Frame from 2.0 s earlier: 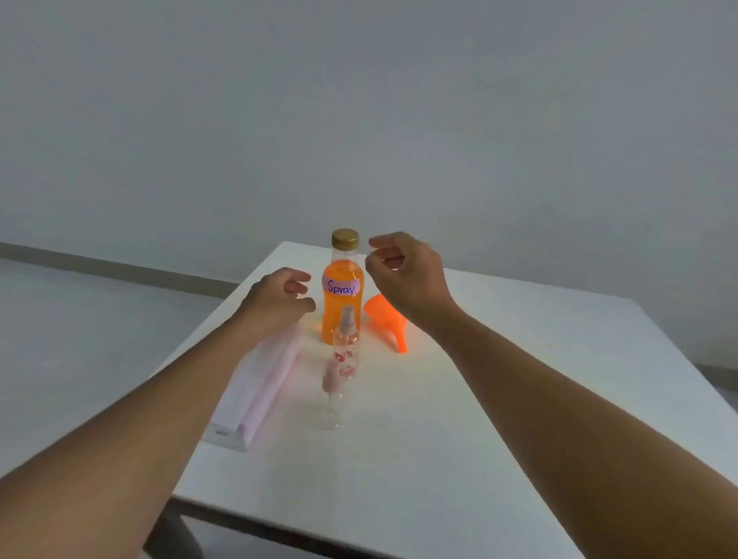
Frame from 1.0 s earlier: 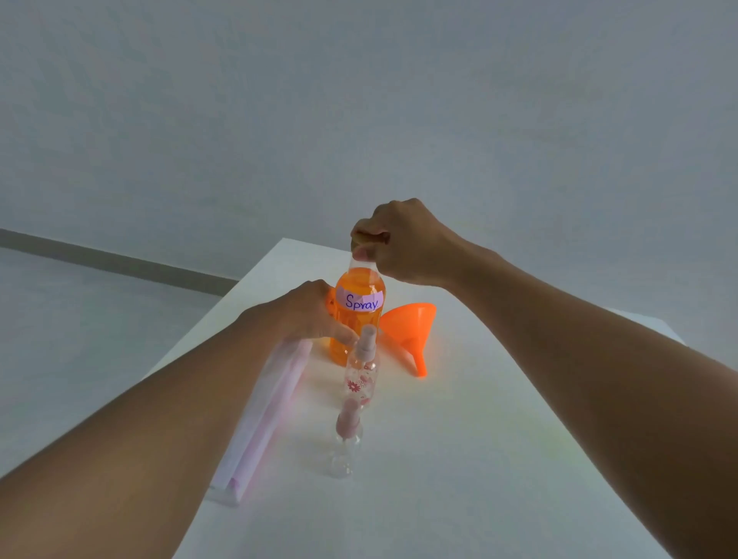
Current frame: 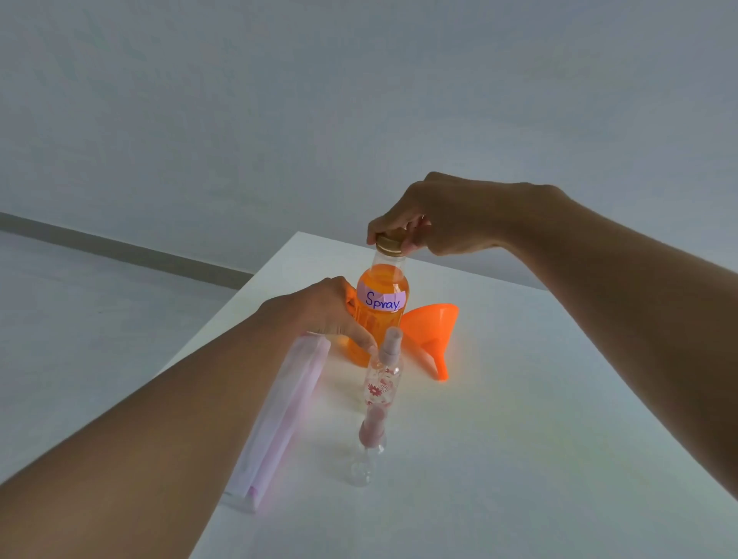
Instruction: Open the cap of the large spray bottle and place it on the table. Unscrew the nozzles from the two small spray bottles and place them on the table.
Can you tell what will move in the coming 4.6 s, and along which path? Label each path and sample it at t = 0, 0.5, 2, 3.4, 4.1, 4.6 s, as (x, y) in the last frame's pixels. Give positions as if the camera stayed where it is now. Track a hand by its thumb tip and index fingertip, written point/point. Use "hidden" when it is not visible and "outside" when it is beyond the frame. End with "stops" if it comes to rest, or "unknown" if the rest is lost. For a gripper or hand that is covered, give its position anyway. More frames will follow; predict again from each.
gold bottle cap: (391, 242) (391, 234) (425, 399) stops
small clear bottle with red pattern: (381, 384) (381, 384) (405, 364) (652, 522) (657, 522) (676, 510)
pale pink spray nozzle with long tube: (391, 345) (391, 345) (443, 341) outside outside outside
left hand: (386, 350)/(370, 326) (384, 351)/(370, 329) (431, 392)/(410, 353) (676, 537)/(650, 508) (677, 540)/(650, 507) (696, 528)/(657, 488)
right hand: (415, 236)/(367, 236) (384, 248)/(391, 252) (509, 448)/(507, 420) (726, 519)/(697, 443) (711, 513)/(681, 466) outside

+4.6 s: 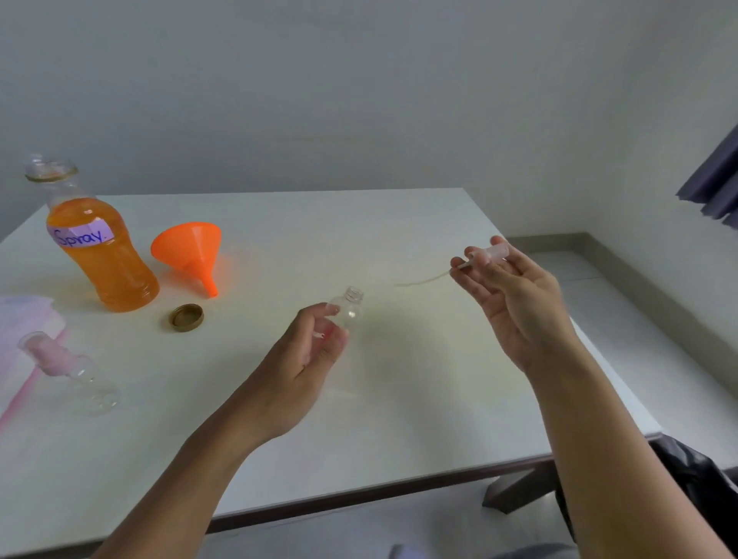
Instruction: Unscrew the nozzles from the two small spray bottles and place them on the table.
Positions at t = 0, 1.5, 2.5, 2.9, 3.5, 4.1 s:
small clear bottle with red pattern: (334, 320) (450, 310) stops
pale pink spray nozzle with long tube: (489, 255) (491, 303) (481, 305) stops
small plain clear bottle: (93, 388) (93, 388) (86, 381) (250, 343) (295, 339) (291, 334)
pink spray nozzle with short tube: (48, 354) hidden (53, 354) (257, 305) (316, 308) (318, 306)
left hand: (342, 327)/(344, 312) (449, 345)/(432, 304) (113, 375)/(57, 372) (265, 347)/(249, 317) (291, 343)/(304, 335) (295, 343)/(304, 326)
right hand: (476, 261)/(479, 245) (475, 318)/(489, 293) (278, 407)/(276, 355) (289, 343)/(294, 319) (315, 317)/(312, 307) (329, 323)/(347, 275)

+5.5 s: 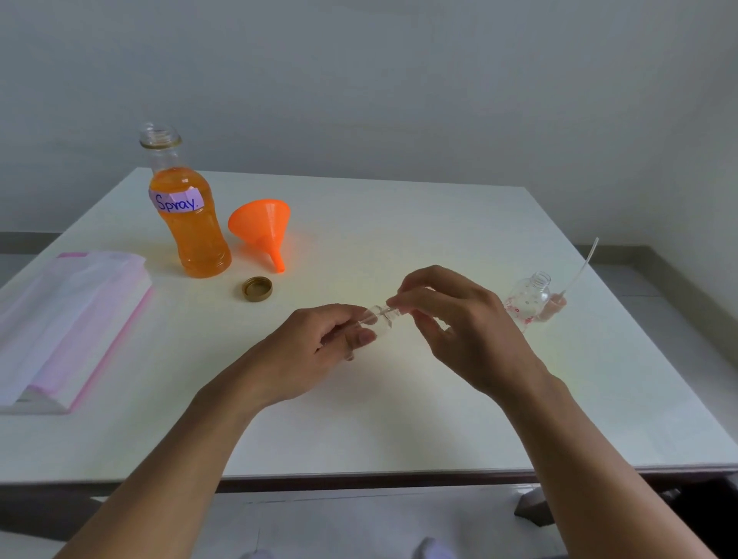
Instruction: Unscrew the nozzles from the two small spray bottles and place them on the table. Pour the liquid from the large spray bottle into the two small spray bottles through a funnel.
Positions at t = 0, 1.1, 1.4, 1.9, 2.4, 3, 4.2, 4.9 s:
large bottle labeled Spray: (187, 212) (187, 212) (187, 212) (187, 212) (187, 212) (173, 212) (287, 277) (291, 280)
orange funnel: (263, 227) (263, 227) (263, 227) (263, 227) (263, 227) (274, 179) (419, 220) (405, 247)
small plain clear bottle: (367, 324) (389, 310) (381, 317) stops
pink spray nozzle with short tube: (406, 304) (425, 294) (422, 295) (422, 295) (422, 295) (422, 295) (422, 295) hidden
left hand: (370, 329)/(376, 311) (400, 327)/(382, 301) (373, 340)/(355, 288) (192, 268)/(158, 232) (212, 218)/(150, 195) (208, 220)/(156, 193) (316, 296)/(276, 244) (322, 301)/(286, 245)
right hand: (415, 304)/(396, 297) (421, 295)/(425, 289) (426, 336)/(443, 308) (265, 350)/(255, 322) (239, 240)/(280, 191) (240, 201)/(316, 136) (389, 238)/(448, 179) (375, 276)/(439, 200)

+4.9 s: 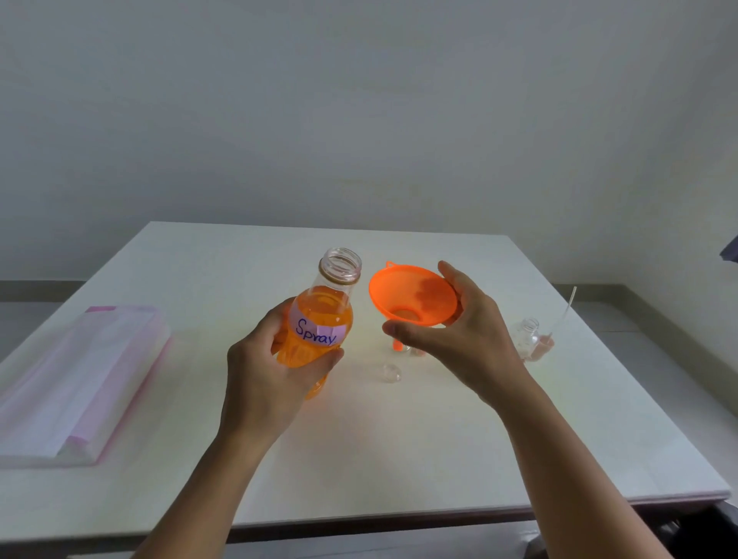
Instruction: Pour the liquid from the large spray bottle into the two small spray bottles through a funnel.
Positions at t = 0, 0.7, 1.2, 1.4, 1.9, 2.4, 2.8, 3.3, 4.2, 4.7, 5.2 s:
large bottle labeled Spray: (315, 332) (303, 290) (303, 271) (304, 271) (302, 267) (307, 267) (305, 265) (306, 265) (308, 267) (310, 270) (312, 277)
left hand: (342, 350)/(311, 301) (314, 323)/(307, 261) (303, 296)/(305, 236) (297, 295)/(303, 236) (291, 291)/(300, 228) (292, 293)/(305, 229) (290, 291)/(303, 227) (288, 293)/(303, 228) (293, 290)/(306, 228) (304, 295)/(309, 234) (325, 308)/(310, 247)

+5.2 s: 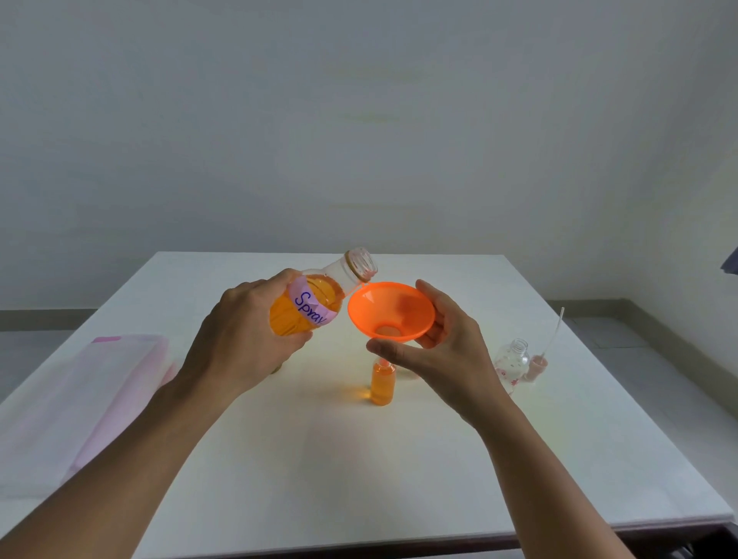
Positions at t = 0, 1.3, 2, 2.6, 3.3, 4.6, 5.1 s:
large bottle labeled Spray: (304, 305) (448, 295) (450, 282) (446, 281) (449, 279) stops
orange funnel: (391, 316) (557, 296) (544, 309) (536, 309) stops
left hand: (317, 334)/(302, 277) (479, 318)/(442, 256) (440, 301)/(448, 253) (433, 296)/(450, 244) (434, 292)/(454, 244) (433, 284)/(455, 239) (431, 280)/(455, 236)
right hand: (369, 352)/(415, 280) (546, 315)/(586, 269) (525, 341)/(566, 277) (515, 340)/(556, 277) (518, 338)/(557, 280) stops

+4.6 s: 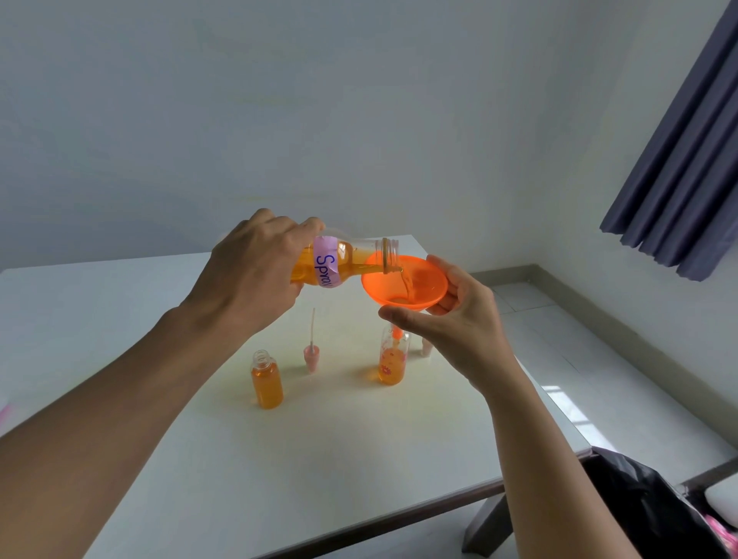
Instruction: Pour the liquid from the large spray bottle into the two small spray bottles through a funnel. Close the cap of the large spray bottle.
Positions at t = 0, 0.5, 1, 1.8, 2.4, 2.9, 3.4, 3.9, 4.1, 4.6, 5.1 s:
large bottle labeled Spray: (317, 262) (317, 262) (317, 260) (318, 262) (315, 265) (302, 266) (101, 260) (40, 303) (44, 309) (42, 316) (38, 317)
orange funnel: (405, 287) (405, 287) (405, 285) (405, 286) (404, 283) (404, 272) (197, 230) (136, 300) (134, 311) (132, 314) (122, 320)
left hand: (300, 273)/(315, 223) (298, 269)/(314, 219) (299, 271)/(314, 221) (301, 275)/(314, 225) (307, 282)/(313, 227) (303, 291)/(295, 238) (136, 272)/(78, 228) (76, 304)/(15, 278) (76, 312)/(18, 288) (74, 319)/(12, 296) (57, 340)/outside
right hand: (383, 318)/(428, 255) (383, 318)/(428, 255) (383, 317)/(428, 254) (384, 316)/(428, 253) (382, 314)/(429, 248) (385, 299)/(434, 237) (165, 250)/(241, 198) (101, 297)/(170, 270) (90, 308)/(158, 285) (89, 316)/(163, 282) (123, 342)/(160, 292)

